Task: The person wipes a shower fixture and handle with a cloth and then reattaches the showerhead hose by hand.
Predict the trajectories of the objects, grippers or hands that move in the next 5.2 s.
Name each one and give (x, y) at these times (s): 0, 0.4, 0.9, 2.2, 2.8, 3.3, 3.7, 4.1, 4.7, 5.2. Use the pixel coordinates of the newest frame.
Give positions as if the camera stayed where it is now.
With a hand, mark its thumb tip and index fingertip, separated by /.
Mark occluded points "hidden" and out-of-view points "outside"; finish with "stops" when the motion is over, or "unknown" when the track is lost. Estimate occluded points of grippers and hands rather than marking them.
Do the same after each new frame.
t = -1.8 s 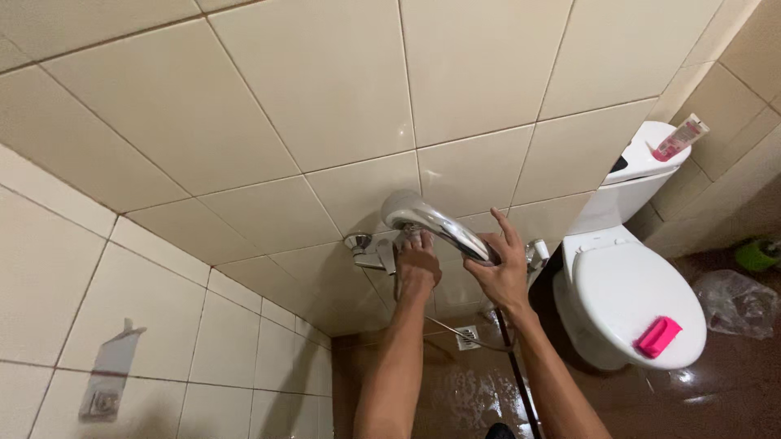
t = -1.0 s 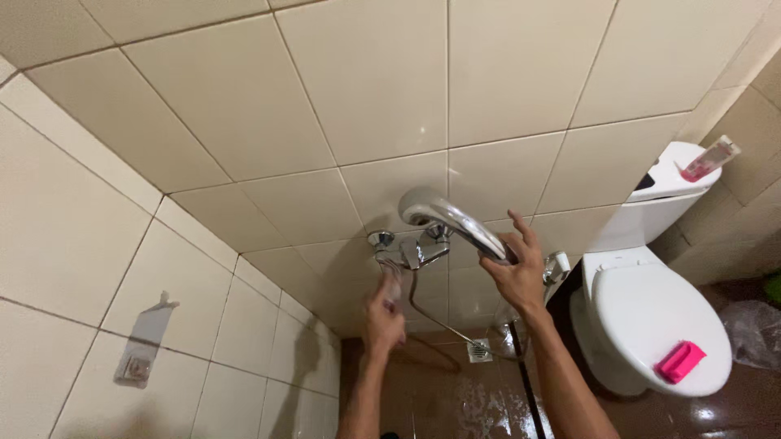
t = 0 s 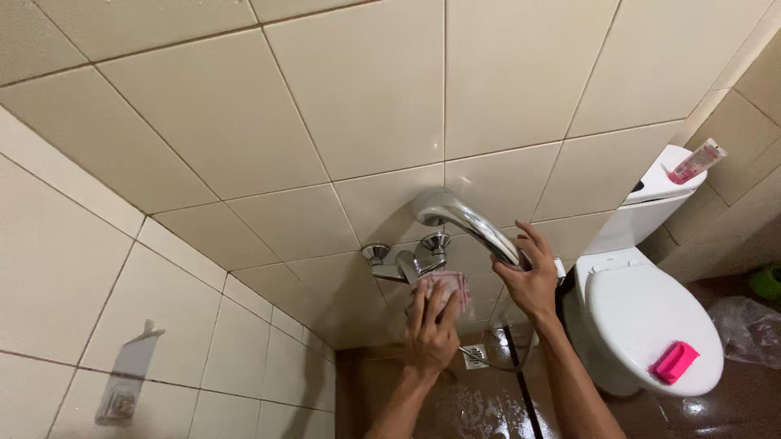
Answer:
chrome handheld showerhead: (467, 221) (478, 211) (499, 192) (497, 187) (498, 196) (503, 193) (502, 203) (497, 217) (395, 230) (363, 228)
pale pink cloth: (444, 288) (437, 244) (432, 250) (429, 248) (423, 249) (423, 269) (420, 266) (438, 267) (362, 274) (353, 252)
left hand: (446, 309)/(456, 292) (442, 270)/(444, 237) (457, 280)/(453, 250) (460, 266)/(453, 245) (458, 256)/(443, 239) (461, 265)/(446, 254) (450, 268)/(434, 254) (441, 288)/(442, 269) (354, 295)/(359, 270) (353, 272)/(348, 244)
right hand: (495, 260)/(505, 241) (495, 260)/(502, 238) (493, 256)/(501, 239) (493, 260)/(500, 242) (496, 262)/(502, 244) (494, 265)/(499, 245) (493, 271)/(498, 251) (490, 264)/(496, 244) (444, 254)/(442, 225) (434, 262)/(431, 235)

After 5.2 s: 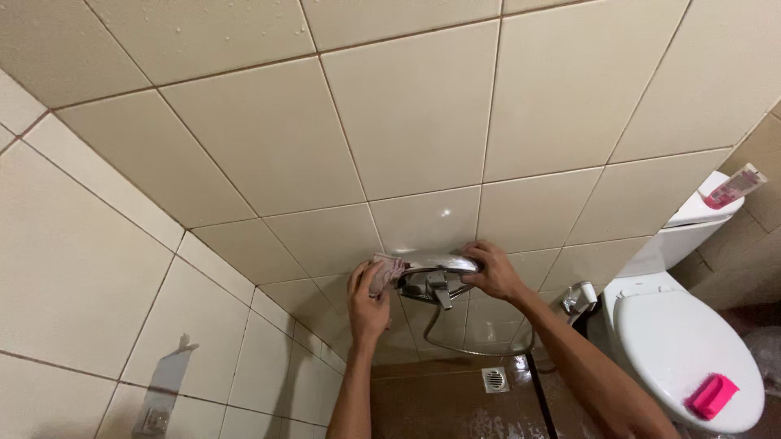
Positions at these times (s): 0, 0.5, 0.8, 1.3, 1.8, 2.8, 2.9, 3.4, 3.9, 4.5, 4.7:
chrome handheld showerhead: (427, 262) (432, 262) (439, 262) (437, 262) (452, 260) (442, 259) stops
pale pink cloth: (386, 271) (397, 270) (402, 271) (396, 266) (427, 254) (414, 269) (417, 266) (455, 258) (470, 260) (448, 341) (446, 324)
left hand: (385, 291)/(381, 263) (395, 289)/(391, 260) (398, 289)/(396, 262) (396, 281)/(387, 252) (439, 270)/(420, 247) (414, 284)/(406, 257) (418, 279)/(411, 257) (449, 270)/(451, 252) (461, 271)/(470, 251) (441, 355)/(443, 341) (434, 335)/(437, 320)
right hand: (464, 281)/(462, 255) (467, 274)/(469, 254) (469, 280)/(474, 259) (468, 277)/(469, 259) (469, 276)/(482, 258) (424, 277)/(423, 256) (428, 276)/(428, 255) (461, 269)/(460, 250) (479, 272)/(481, 254) (459, 357)/(467, 329) (451, 339)/(465, 311)

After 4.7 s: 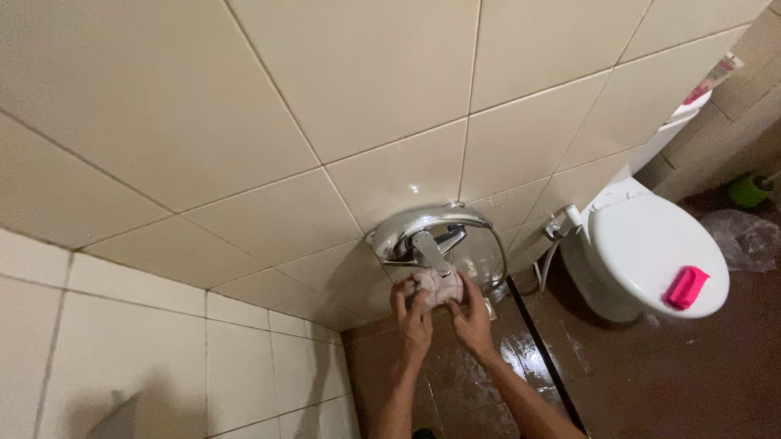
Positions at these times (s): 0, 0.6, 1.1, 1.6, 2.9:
pale pink cloth: (437, 288) (418, 282) (432, 296) (450, 326) (424, 292)
metal shower hose: (503, 260) (504, 249) (511, 278) (504, 296) (498, 264)
left hand: (425, 301)/(427, 286) (425, 285)/(419, 266) (437, 306)/(435, 292) (453, 341)/(452, 336) (421, 305)/(414, 288)
right hand: (445, 303)/(455, 270) (425, 272)/(429, 271) (435, 284)/(445, 274) (453, 322)/(456, 312) (429, 297)/(431, 288)

